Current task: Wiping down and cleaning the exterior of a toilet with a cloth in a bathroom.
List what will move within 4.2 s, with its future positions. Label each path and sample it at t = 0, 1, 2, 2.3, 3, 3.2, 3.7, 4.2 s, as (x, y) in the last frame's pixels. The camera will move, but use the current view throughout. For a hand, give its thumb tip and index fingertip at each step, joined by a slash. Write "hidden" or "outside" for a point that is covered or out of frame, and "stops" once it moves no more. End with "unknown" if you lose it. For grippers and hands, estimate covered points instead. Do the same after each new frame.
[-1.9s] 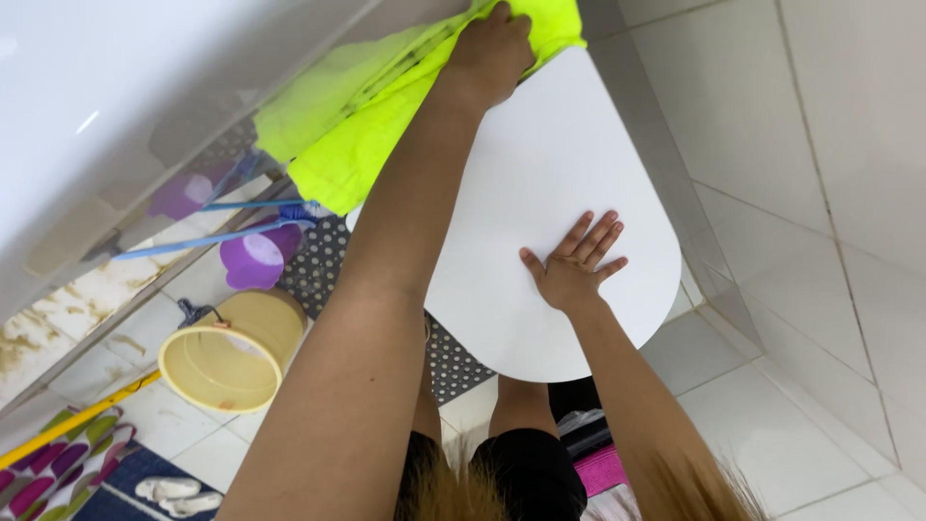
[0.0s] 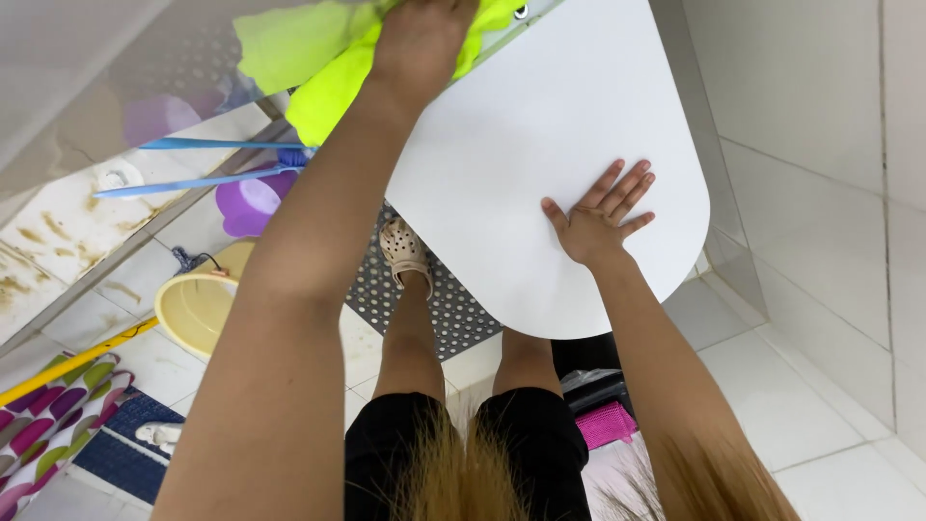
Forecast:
neon yellow cloth: hidden (370, 93) (281, 353) (277, 410) (273, 494) (234, 509) outside (297, 432)
right hand: (540, 200)/(626, 163) (546, 200)/(633, 163) (356, 340)/(348, 317) (302, 438)/(292, 417) (281, 434)/(309, 415) outside outside outside/(248, 502)

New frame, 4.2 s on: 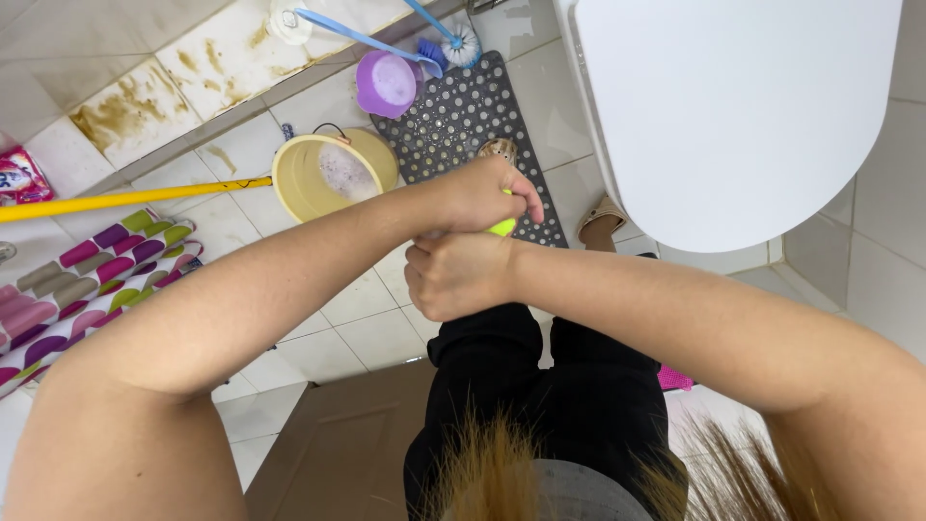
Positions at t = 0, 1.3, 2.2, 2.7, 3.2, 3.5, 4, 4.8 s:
neon yellow cloth: (501, 226) (475, 234) (483, 211) (689, 130) (742, 52) outside outside hidden
left hand: (521, 211)/(534, 224) (489, 171)/(499, 214) (526, 168)/(507, 204) (668, 174)/(629, 103) (693, 70)/(713, 30) (696, 23)/outside (591, 18)/outside outside
right hand: (446, 294)/(448, 275) (433, 326)/(438, 308) (443, 294)/(454, 281) (723, 158)/(727, 132) (756, 44)/(751, 35) outside/(784, 16) outside/(810, 15) outside

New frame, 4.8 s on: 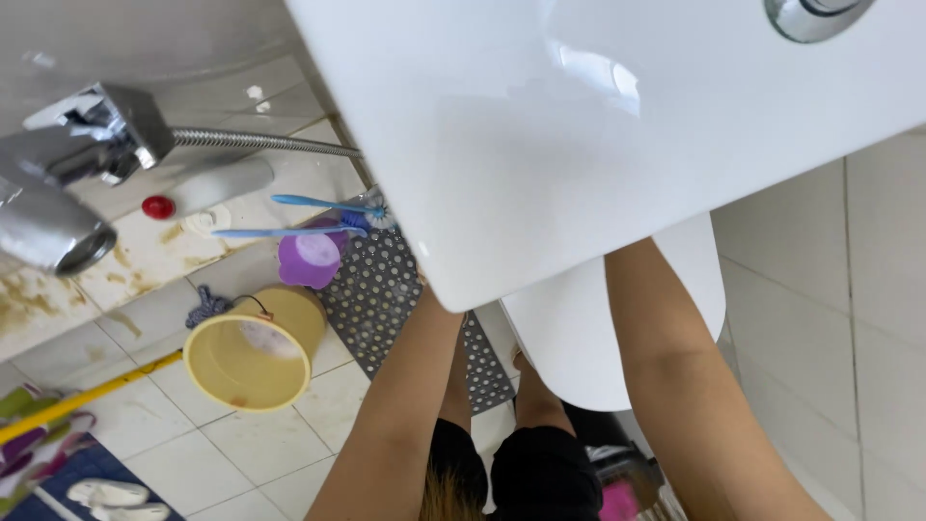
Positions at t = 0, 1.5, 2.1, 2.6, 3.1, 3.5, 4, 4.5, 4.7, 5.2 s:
neon yellow cloth: hidden (519, 228) (492, 244) (563, 239) (598, 187) (600, 340) (547, 204) (634, 326) (642, 259) (664, 324)
left hand: (502, 200)/(503, 180) (497, 213)/(494, 207) (475, 226)/(469, 210) (506, 291)/(517, 255) (546, 247)/(555, 210) (544, 348)/(569, 331) (523, 248)/(528, 208) (588, 361)/(601, 330) (626, 300)/(632, 262) (650, 363)/(654, 336)
right hand: (623, 125)/(629, 117) (535, 170)/(546, 145) (485, 176)/(492, 152) (583, 238)/(611, 209) (607, 179)/(636, 162) (613, 335)/(660, 326) (560, 200)/(591, 178) (641, 318)/(675, 311) (646, 225)/(669, 207) (674, 306)/(687, 288)

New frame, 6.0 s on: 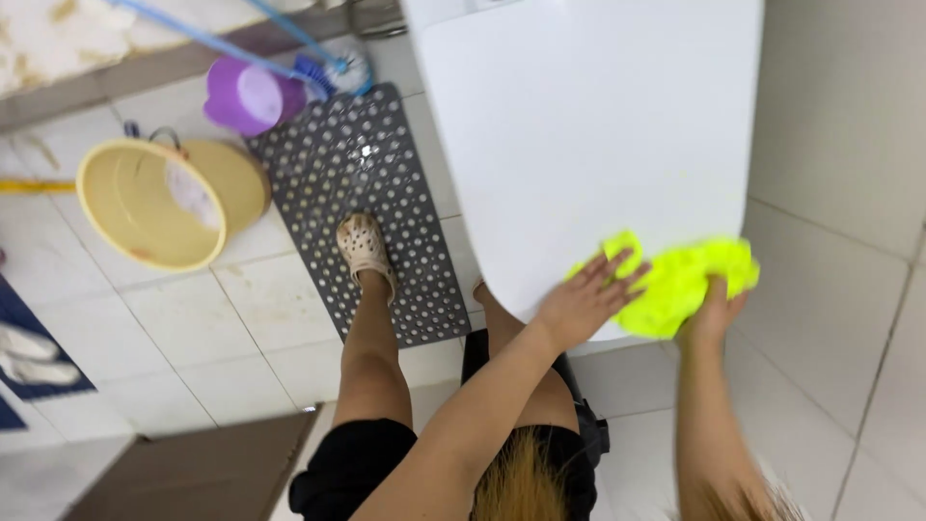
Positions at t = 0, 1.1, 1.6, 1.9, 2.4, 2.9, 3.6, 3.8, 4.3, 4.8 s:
neon yellow cloth: (676, 284) (464, 94) (525, 303) (544, 188) (445, 179) (467, 61) (508, 231) (453, 186) (524, 381) (487, 313)
left hand: (595, 296)/(643, 281) (464, 106)/(441, 54) (505, 324)/(489, 275) (503, 249)/(491, 197) (496, 280)/(441, 243) (472, 119)/(436, 105) (512, 293)/(496, 269) (426, 245)/(413, 217) (464, 375)/(477, 360) (356, 342)/(369, 258)
right hand: (712, 265)/(727, 245) (490, 168)/(466, 168) (566, 308)/(553, 295) (605, 157)/(659, 123) (442, 216)/(430, 196) (441, 9)/outside (485, 206)/(487, 187) (464, 166)/(460, 134) (564, 365)/(561, 355) (574, 283)/(573, 267)

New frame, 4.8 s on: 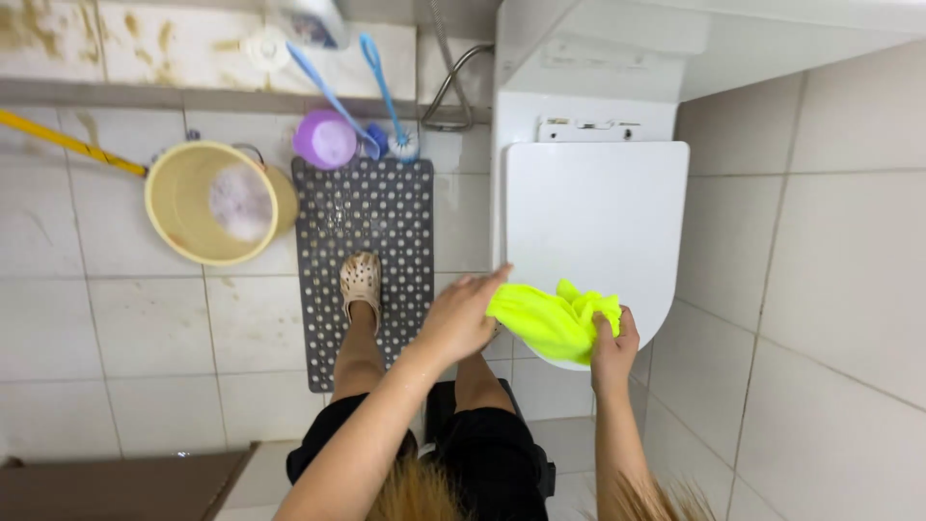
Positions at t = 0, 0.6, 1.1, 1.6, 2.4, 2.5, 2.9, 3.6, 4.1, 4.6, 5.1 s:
neon yellow cloth: (554, 318) (567, 215) (388, 114) outside outside (557, 11) (505, 63) (509, 146) (490, 146) (497, 316) (471, 465)
white toilet lid: (595, 243) (595, 243) (595, 243) (595, 243) (595, 243) (595, 243) (595, 243) (595, 243) (595, 243) (595, 243) (619, 227)
left hand: (489, 318)/(510, 272) (461, 237)/(457, 207) (375, 117)/(390, 107) outside outside outside (543, 81)/(546, 77) (534, 119)/(536, 114) (503, 113)/(504, 112) (478, 355)/(486, 349) (555, 365)/(561, 359)
right hand: (594, 314)/(593, 306) (645, 225)/(650, 208) (425, 165)/(444, 138) (575, 124)/(620, 105) (590, 142)/(600, 121) (560, 130)/(570, 114) (518, 128)/(529, 124) (488, 178)/(499, 173) (468, 199)/(477, 203) (492, 342)/(486, 321) (478, 491)/(480, 469)

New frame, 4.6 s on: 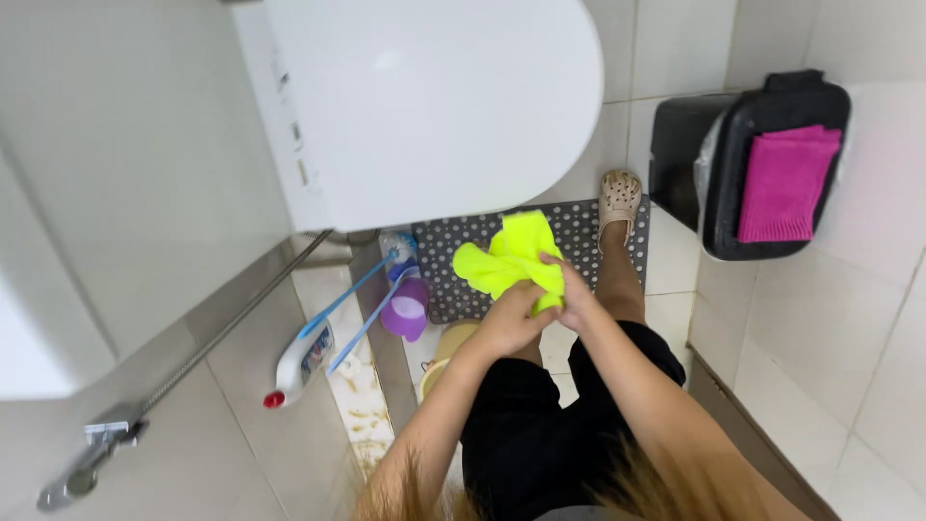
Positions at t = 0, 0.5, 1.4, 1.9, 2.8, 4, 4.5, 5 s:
neon yellow cloth: (514, 260) (709, 243) (649, 258) (542, 284) outside (233, 46) (263, 74) (252, 203)
white toilet lid: (434, 101) (403, 95) (163, 184) (152, 228) (151, 162) (119, 173) (112, 179) (104, 188)
left hand: (544, 300)/(541, 285) (589, 147)/(586, 129) (131, 312)/(131, 208) outside outside outside outside outside
right hand: (546, 254)/(528, 252) (746, 237)/(724, 223) (681, 257)/(667, 236) (571, 284)/(552, 257) outside (237, 43)/outside (271, 60)/(259, 32) (250, 236)/(243, 191)

